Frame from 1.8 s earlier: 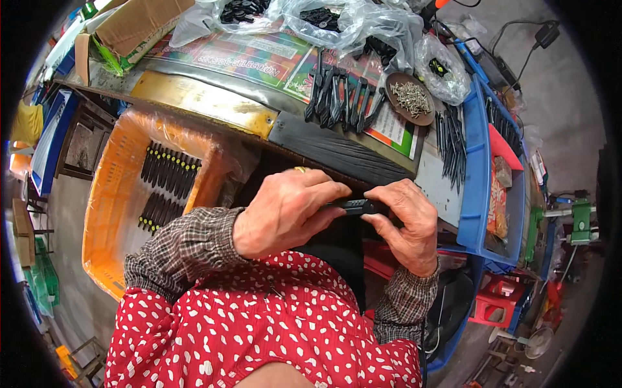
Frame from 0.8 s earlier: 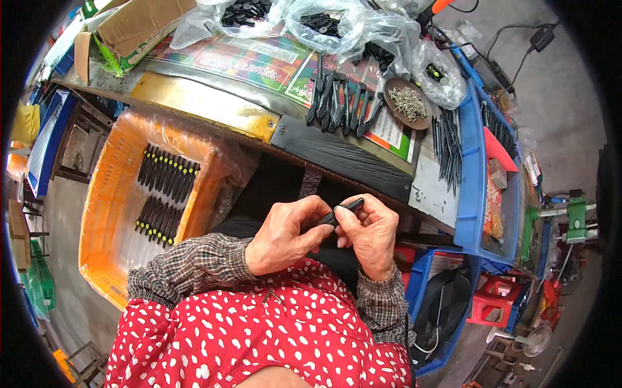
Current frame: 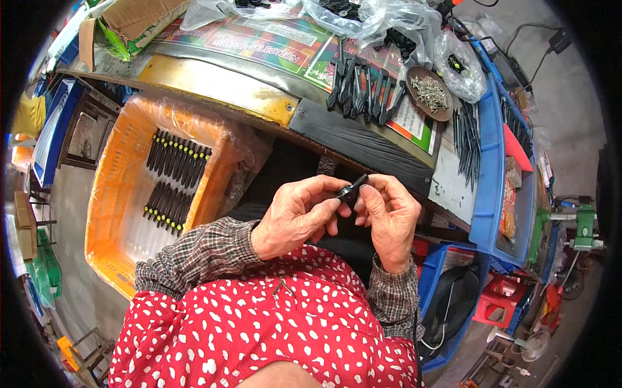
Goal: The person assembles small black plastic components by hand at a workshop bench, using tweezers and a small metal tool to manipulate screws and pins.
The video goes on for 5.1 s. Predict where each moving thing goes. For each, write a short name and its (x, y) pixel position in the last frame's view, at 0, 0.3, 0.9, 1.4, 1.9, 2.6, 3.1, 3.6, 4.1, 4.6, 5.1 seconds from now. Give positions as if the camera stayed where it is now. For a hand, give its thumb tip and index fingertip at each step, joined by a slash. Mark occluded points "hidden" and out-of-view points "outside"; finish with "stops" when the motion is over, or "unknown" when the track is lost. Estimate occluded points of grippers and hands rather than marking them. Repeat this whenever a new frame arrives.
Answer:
black plastic drawing compass: (336, 200) (335, 203) (323, 183) (317, 169) (317, 167) (320, 169) (342, 143) (345, 161) (345, 161) (344, 166) (349, 173)
small black knob with yellow-green cap: hidden hidden hidden hidden hidden (466, 69) (391, 143) (361, 157) (365, 156) (373, 167) (370, 170)
left hand: (337, 202)/(348, 191) (334, 201)/(341, 197) (324, 188)/(327, 179) (320, 174)/(323, 166) (317, 176)/(317, 163) (319, 176)/(322, 166) (339, 148)/(346, 138) (346, 161)/(349, 154) (341, 162)/(348, 153) (343, 169)/(348, 159) (345, 177)/(353, 167)
right hand: (363, 189)/(361, 185) (360, 188)/(359, 183) (453, 103)/(451, 104) (457, 67)/(462, 64) (454, 72)/(455, 73) (467, 71)/(466, 73) (398, 146)/(397, 141) (367, 159)/(375, 152) (361, 166)/(375, 152) (364, 178)/(376, 155) (361, 180)/(373, 158)

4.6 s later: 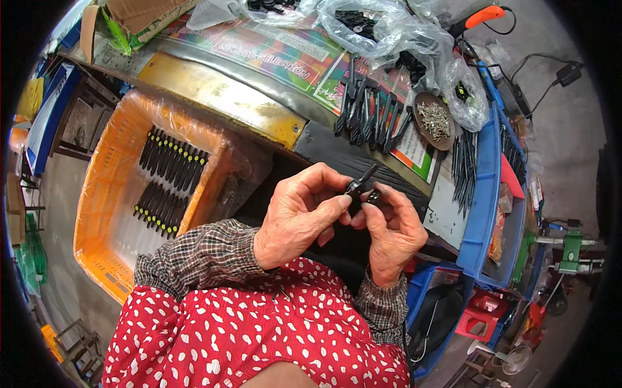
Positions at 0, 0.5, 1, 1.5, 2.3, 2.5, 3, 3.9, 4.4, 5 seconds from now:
black plastic drawing compass: (347, 196) (350, 202) (352, 201) (352, 202) (350, 198) (351, 196) (353, 208) stops
left hand: (346, 199)/(351, 188) (347, 206)/(355, 197) (343, 207)/(351, 189) (343, 207)/(354, 190) (344, 208)/(350, 189) (344, 208)/(350, 188) (343, 220)/(355, 203) (341, 216)/(351, 200) (341, 214)/(350, 198) (345, 217)/(354, 198)
right hand: (364, 207)/(377, 185) (361, 208)/(374, 187) (361, 207)/(375, 189) (360, 206)/(374, 191) (359, 195)/(366, 194) (360, 195)/(367, 195) (363, 209)/(384, 199) (353, 210)/(371, 198) (355, 205)/(370, 198) (361, 197)/(370, 199)

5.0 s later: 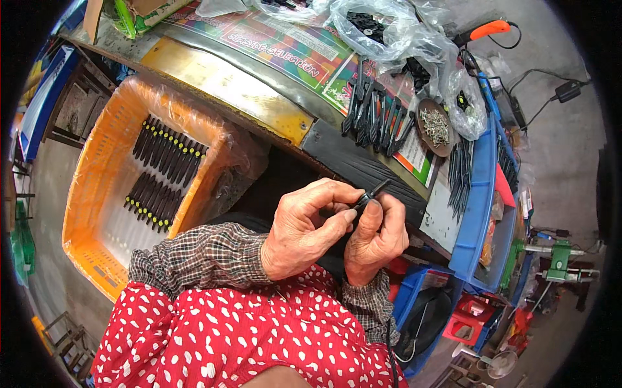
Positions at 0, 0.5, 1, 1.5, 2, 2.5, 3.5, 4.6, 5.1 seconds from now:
right hand: (367, 198)/(374, 200) (361, 210)/(384, 200) (355, 209)/(378, 198) (358, 198)/(371, 198) (357, 208)/(379, 199) (360, 198)/(373, 199) (361, 199)/(373, 204) (375, 202)/(399, 168) (359, 205)/(391, 174)

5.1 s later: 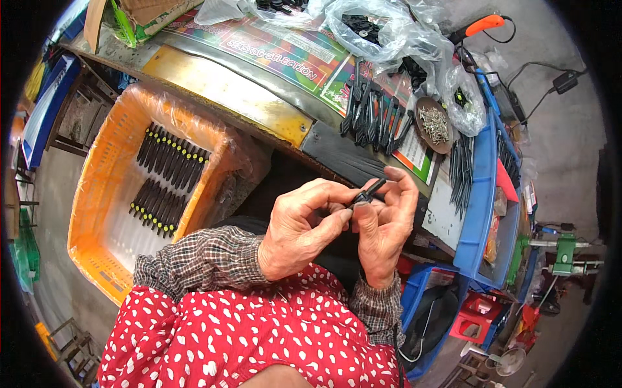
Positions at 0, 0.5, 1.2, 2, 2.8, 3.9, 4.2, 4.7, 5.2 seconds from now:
black plastic drawing compass: (353, 204) (349, 205) (345, 204) (344, 204) (348, 208) (322, 181) (297, 197) (269, 216) (159, 181)
small black knob with yellow-green cap: (364, 200) (360, 201) (355, 199) (354, 199) (356, 204) (304, 159) hidden hidden hidden
left hand: (345, 217)/(357, 200) (343, 216)/(352, 198) (339, 214)/(347, 195) (336, 215)/(344, 198) (339, 217)/(344, 200) (276, 181)/(281, 155) (251, 184)/(235, 147) (263, 226)/(265, 212) (164, 187)/(162, 177)
right hand: (358, 203)/(389, 171) (351, 202)/(369, 201) (344, 199)/(362, 201) (342, 202)/(359, 201) (359, 200)/(367, 200) (281, 203)/(288, 185) (287, 200)/(291, 190) (275, 211)/(268, 203) (282, 207)/(276, 184)

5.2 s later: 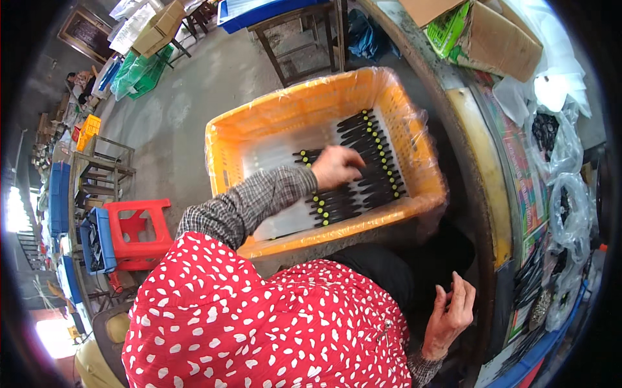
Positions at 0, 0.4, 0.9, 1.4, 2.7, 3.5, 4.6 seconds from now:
black plastic drawing compass: (356, 167) (314, 144) (321, 145) (313, 143) hidden hidden hidden
left hand: (356, 176)/(360, 166) (313, 148)/(313, 140) (317, 149)/(319, 142) (307, 146)/(310, 139) (543, 216)/(535, 199) outside outside
right hand: (442, 288)/(457, 273) (441, 289)/(451, 277) (441, 290)/(451, 279) (455, 309)/(472, 301) (486, 367)/(493, 369) (481, 345)/(494, 359) (472, 370)/(491, 372)

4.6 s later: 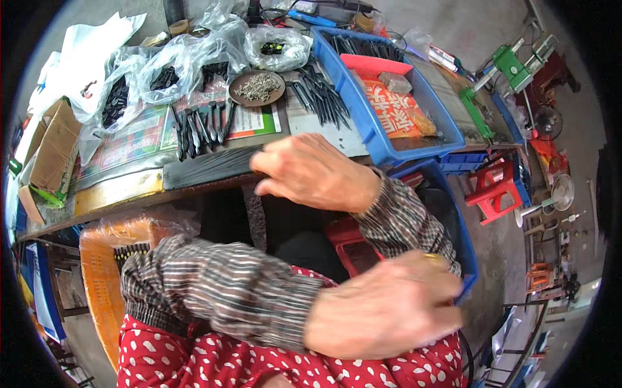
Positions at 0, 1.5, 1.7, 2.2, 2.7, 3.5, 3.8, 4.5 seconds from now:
black compass leg with round head: (175, 117) (175, 117) (175, 117) (175, 117) (170, 115) (151, 118) (149, 125) (137, 101)
black pointed compass leg: hidden hidden hidden hidden hidden (292, 109) (288, 104) (274, 113)
left hand: (428, 330)/(441, 316) (196, 220)/(198, 210) (184, 196)/(186, 185) (171, 117)/(167, 119) (172, 116)/(168, 118) (154, 120)/(156, 116) (151, 129)/(154, 124) (143, 102)/(138, 98)
right hand: (269, 192)/(259, 169) (314, 221)/(315, 207) (310, 207)/(307, 191) (298, 161)/(297, 146) (293, 105)/(297, 98) (300, 120)/(313, 121) (294, 109)/(303, 110) (282, 119)/(283, 109)

